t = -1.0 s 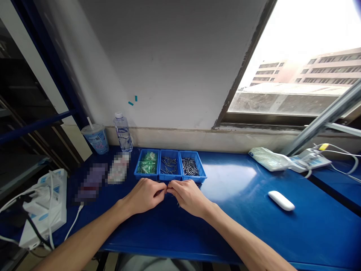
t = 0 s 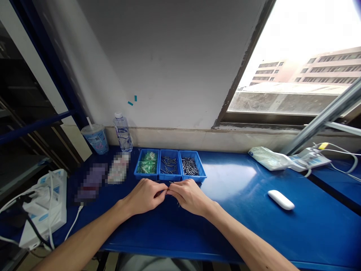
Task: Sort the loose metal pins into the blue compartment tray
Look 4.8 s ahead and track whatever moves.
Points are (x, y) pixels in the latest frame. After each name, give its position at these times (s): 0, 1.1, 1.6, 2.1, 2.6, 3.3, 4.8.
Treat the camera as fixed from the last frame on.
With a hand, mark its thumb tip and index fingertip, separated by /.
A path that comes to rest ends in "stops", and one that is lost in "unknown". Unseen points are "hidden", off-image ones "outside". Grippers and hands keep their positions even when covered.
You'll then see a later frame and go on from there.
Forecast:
metal pin: hidden (168, 184) (168, 184) (169, 183) (178, 170) hidden hidden
left hand: (165, 191)/(166, 198) (166, 185)/(166, 189) (166, 185)/(166, 188) (166, 185)/(166, 189) (165, 190)/(166, 191) (165, 191)/(167, 193) (166, 188)/(170, 183)
right hand: (168, 189)/(174, 198) (171, 184)/(172, 189) (171, 183)/(171, 188) (173, 184)/(173, 188) (181, 170)/(179, 173) (171, 191)/(173, 195) (173, 185)/(170, 188)

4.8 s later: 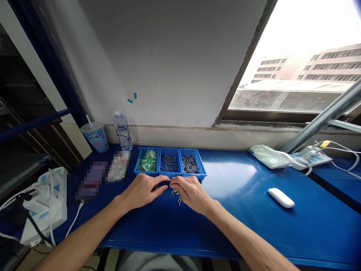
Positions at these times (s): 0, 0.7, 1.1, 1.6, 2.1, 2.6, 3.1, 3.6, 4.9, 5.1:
left hand: (166, 186)/(170, 181) (166, 187)/(168, 191) (165, 184)/(167, 187) (165, 185)/(165, 189) (165, 184)/(166, 186) (163, 181)/(163, 186) (163, 182)/(163, 187) (164, 182)/(163, 187) (166, 187)/(168, 189) (166, 187)/(168, 189)
right hand: (173, 183)/(170, 186) (170, 186)/(167, 188) (173, 181)/(169, 182) (171, 181)/(168, 184) (173, 180)/(171, 184) (187, 163)/(188, 161) (173, 190)/(171, 193) (177, 186)/(170, 185) (170, 186)/(167, 187) (170, 186)/(167, 187)

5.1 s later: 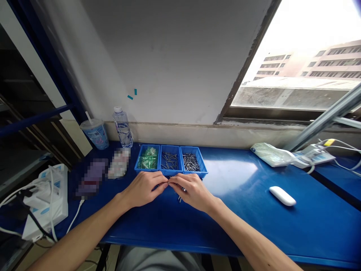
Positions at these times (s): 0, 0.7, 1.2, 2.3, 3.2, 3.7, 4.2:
left hand: (167, 184)/(169, 186) (166, 181)/(166, 184) (164, 178)/(166, 182) (166, 183)/(168, 186) (162, 189)/(162, 192) (163, 187)/(165, 187) (164, 187)/(167, 187)
right hand: (170, 183)/(168, 184) (173, 180)/(171, 183) (176, 177)/(173, 181) (170, 181)/(170, 185) (181, 171)/(180, 174) (168, 188)/(170, 188) (168, 188)/(169, 190)

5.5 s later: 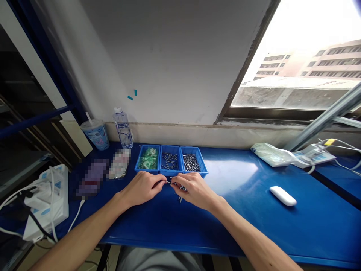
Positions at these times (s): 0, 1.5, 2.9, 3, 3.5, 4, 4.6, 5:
left hand: (163, 181)/(168, 183) (163, 184)/(166, 188) (163, 184)/(165, 189) (163, 185)/(165, 189) (163, 185)/(166, 190) (163, 185)/(165, 190) stops

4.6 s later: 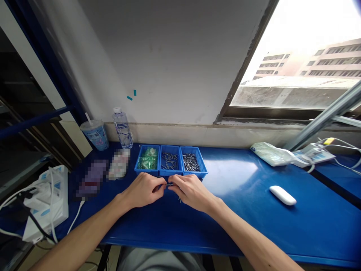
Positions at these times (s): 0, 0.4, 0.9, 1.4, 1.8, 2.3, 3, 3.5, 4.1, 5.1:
left hand: (163, 186)/(163, 193) (163, 186)/(164, 192) (163, 187)/(164, 193) (163, 187)/(162, 194) (163, 188)/(160, 195) (163, 189)/(159, 196) (164, 180)/(165, 184) (156, 182)/(158, 183) (164, 187)/(165, 189) (165, 187)/(167, 186)
right hand: (168, 186)/(169, 184) (169, 185)/(172, 189) (168, 186)/(171, 188) (167, 188)/(170, 189) (168, 186)/(172, 192) (167, 188)/(171, 192) (172, 183)/(172, 187) (182, 167)/(179, 161) (171, 185)/(170, 188) (169, 186)/(171, 192)

